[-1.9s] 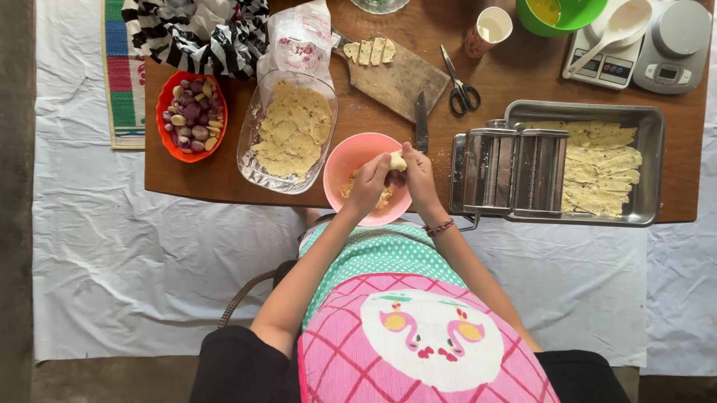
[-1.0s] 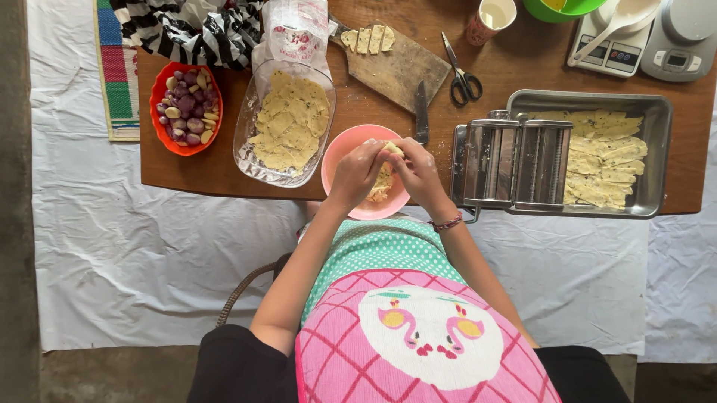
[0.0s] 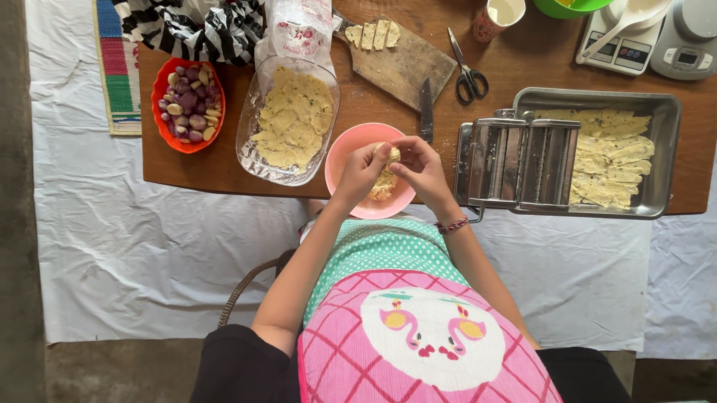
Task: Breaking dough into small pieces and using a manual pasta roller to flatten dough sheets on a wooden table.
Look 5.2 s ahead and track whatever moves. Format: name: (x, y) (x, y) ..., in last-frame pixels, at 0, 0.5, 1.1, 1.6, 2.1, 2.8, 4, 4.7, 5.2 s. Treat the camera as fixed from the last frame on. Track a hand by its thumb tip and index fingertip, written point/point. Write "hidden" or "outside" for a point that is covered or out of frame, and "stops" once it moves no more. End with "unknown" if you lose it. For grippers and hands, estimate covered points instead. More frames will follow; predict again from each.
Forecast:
pale yellow dough portion: (391, 154) (403, 158) (394, 165) (391, 169) (398, 163) (500, 160) stops
pasta roller crank with white handle: (478, 217) (478, 217) (478, 217) (478, 217) (478, 217) (478, 217) (539, 258) (463, 233) (451, 241)
left hand: (391, 145)/(381, 171) (394, 149)/(395, 175) (386, 153)/(390, 179) (400, 168)/(390, 183) (410, 165)/(405, 156) (498, 164)/(506, 158) (458, 144)/(455, 146) (467, 147)/(474, 156) (470, 148)/(476, 154)
right hand: (387, 165)/(391, 140) (397, 153)/(396, 173) (387, 159)/(401, 185) (401, 152)/(395, 182) (408, 148)/(408, 177) (534, 223)/(507, 222) (515, 264)/(517, 270) (452, 236)/(453, 240) (427, 242)/(424, 247)

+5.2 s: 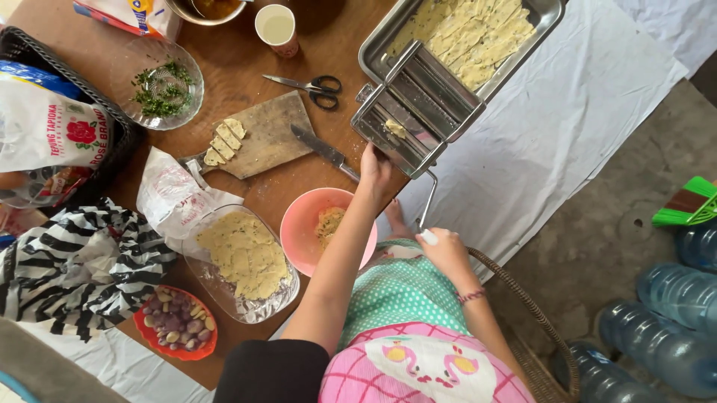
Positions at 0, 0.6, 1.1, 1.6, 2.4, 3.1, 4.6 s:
pale yellow dough portion: (394, 129) (394, 129) (394, 129) (394, 129) (394, 129) (394, 129) (290, 160)
pasta roller crank with white handle: (428, 236) (501, 175) (470, 171) (432, 197) (447, 230) (463, 167) (475, 202)
left hand: (376, 134)/(385, 130) (375, 140)/(372, 139) (383, 143)/(383, 140) (382, 159)/(382, 140) (384, 147)/(384, 133) (375, 150)/(376, 146) (287, 178)/(277, 157)
right hand: (420, 236)/(424, 238) (494, 176)/(501, 183) (465, 175)/(468, 175) (431, 198)/(435, 200) (432, 234)/(438, 233) (457, 168)/(463, 165) (275, 146)/(273, 134)

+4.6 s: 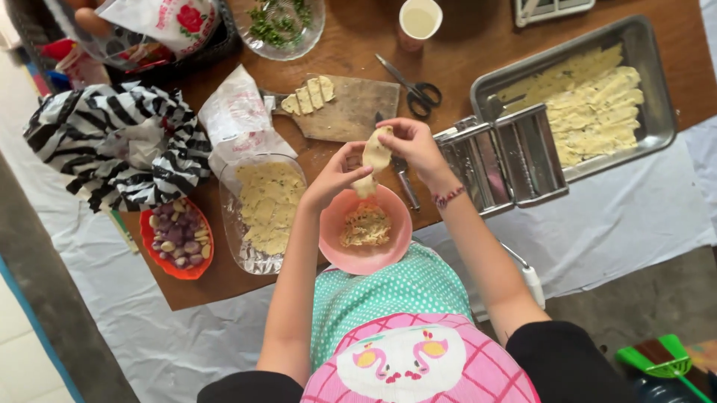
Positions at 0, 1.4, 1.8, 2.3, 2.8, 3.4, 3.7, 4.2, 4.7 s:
pale yellow dough portion: (376, 152) (350, 102) stops
kitchen knife: (400, 170) (373, 146) (368, 142) (381, 153) (390, 155) (388, 149) (374, 135) (366, 125) (376, 135)
small cut dough piece: hidden (339, 135) (339, 134) (340, 134) (319, 123) (310, 121) stops
left hand: (375, 171)/(372, 146) (348, 143)/(330, 136) (345, 140)/(332, 138) (344, 139)/(336, 139) (318, 121)/(316, 118) (308, 121)/(300, 115) (336, 129)/(337, 124) (346, 134)/(352, 122) (346, 137)/(353, 122)
right hand: (374, 135)/(376, 123) (386, 160)/(396, 163) (379, 155)/(389, 153) (398, 171)/(408, 174) (403, 171)/(413, 181) (401, 167)/(409, 177) (385, 150)/(395, 155) (382, 141)/(391, 142) (393, 156)/(402, 159)

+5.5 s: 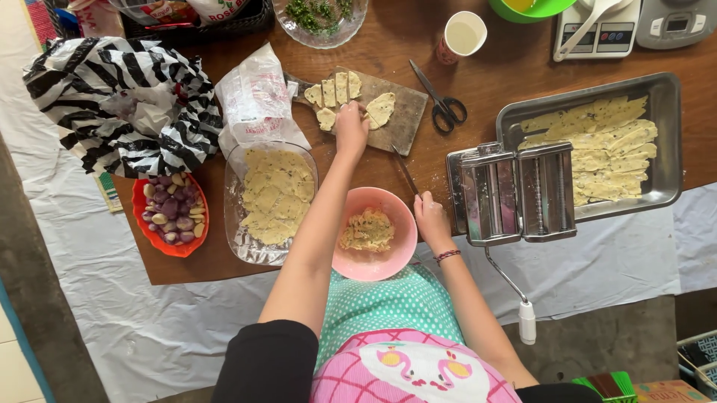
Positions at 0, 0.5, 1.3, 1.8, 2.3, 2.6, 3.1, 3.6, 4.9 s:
kitchen knife: (408, 177) (408, 177) (409, 177) (409, 177) (404, 141) (395, 123) (396, 124) (394, 119) (427, 176)
small cut dough piece: (362, 111) (356, 112) (348, 121) stops
left hand: (369, 121)/(363, 111) (366, 115)/(367, 110) (351, 116)/(350, 110) (345, 121)/(346, 114) (382, 148)/(384, 117) (382, 149)/(383, 117) (384, 146)/(384, 117) (383, 146)/(384, 118) (366, 104)/(369, 100)
right hand: (416, 198)/(420, 204) (417, 197)/(420, 203) (417, 197)/(421, 203) (417, 197)/(421, 203) (413, 165)/(416, 170) (406, 140)/(413, 146) (406, 143)/(414, 147) (405, 137)/(414, 142) (431, 190)/(426, 206)

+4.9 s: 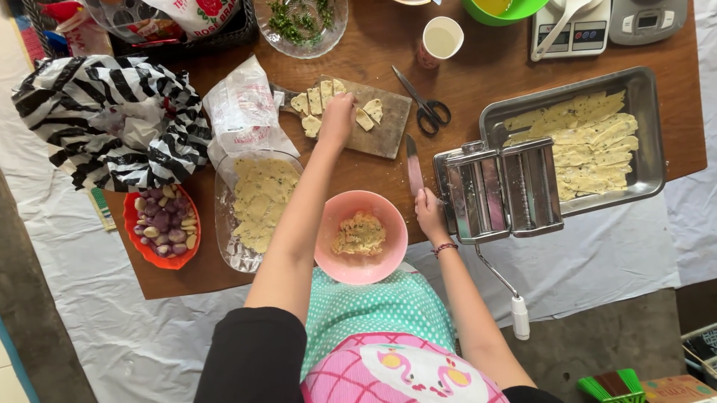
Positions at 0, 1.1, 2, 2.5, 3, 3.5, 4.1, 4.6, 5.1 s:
pale yellow dough portion: (373, 110) (373, 110) (373, 110) (376, 118) (375, 127) (376, 128) (362, 98) stops
small cut dough piece: (364, 120) (348, 139) (345, 136) hidden hidden hidden (346, 139) stops
left hand: (352, 109)/(355, 105) (351, 132)/(351, 131) (346, 124)/(350, 121) (376, 118)/(376, 112) (369, 121)/(372, 119) (373, 127)/(374, 123) (359, 94)/(357, 90) (352, 101)/(359, 95) (353, 103)/(355, 87)

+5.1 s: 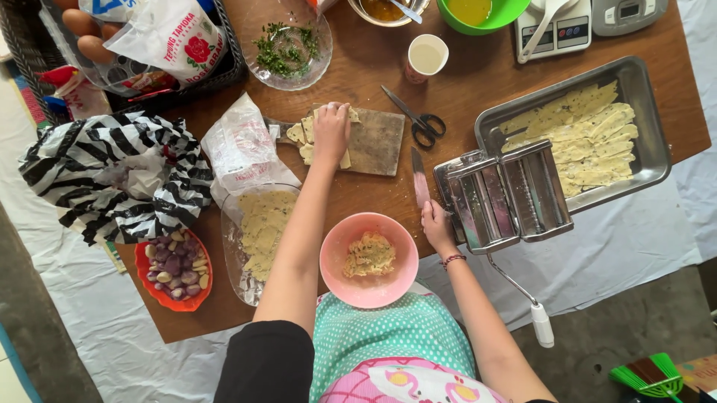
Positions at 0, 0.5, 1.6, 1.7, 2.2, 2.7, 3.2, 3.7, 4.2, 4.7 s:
kitchen knife: (421, 187) (419, 186) (420, 182) (417, 179) (386, 146) (396, 158) stops
left hand: (347, 121)/(347, 105) (348, 117)/(342, 104) (346, 133)/(348, 127) (341, 167)/(343, 163) (352, 254)/(355, 248) (385, 273)/(387, 266) (384, 280)/(380, 274) (376, 274)/(355, 243) (382, 277)/(360, 255) (374, 261)/(368, 252)
right hand: (427, 202)/(422, 218) (425, 202)/(420, 217) (425, 199)/(419, 212) (419, 199)/(414, 205) (390, 182)/(401, 161) (403, 218)/(416, 187) (436, 261)/(435, 235) (413, 279)/(411, 270) (390, 271)/(381, 262) (390, 269)/(380, 258)

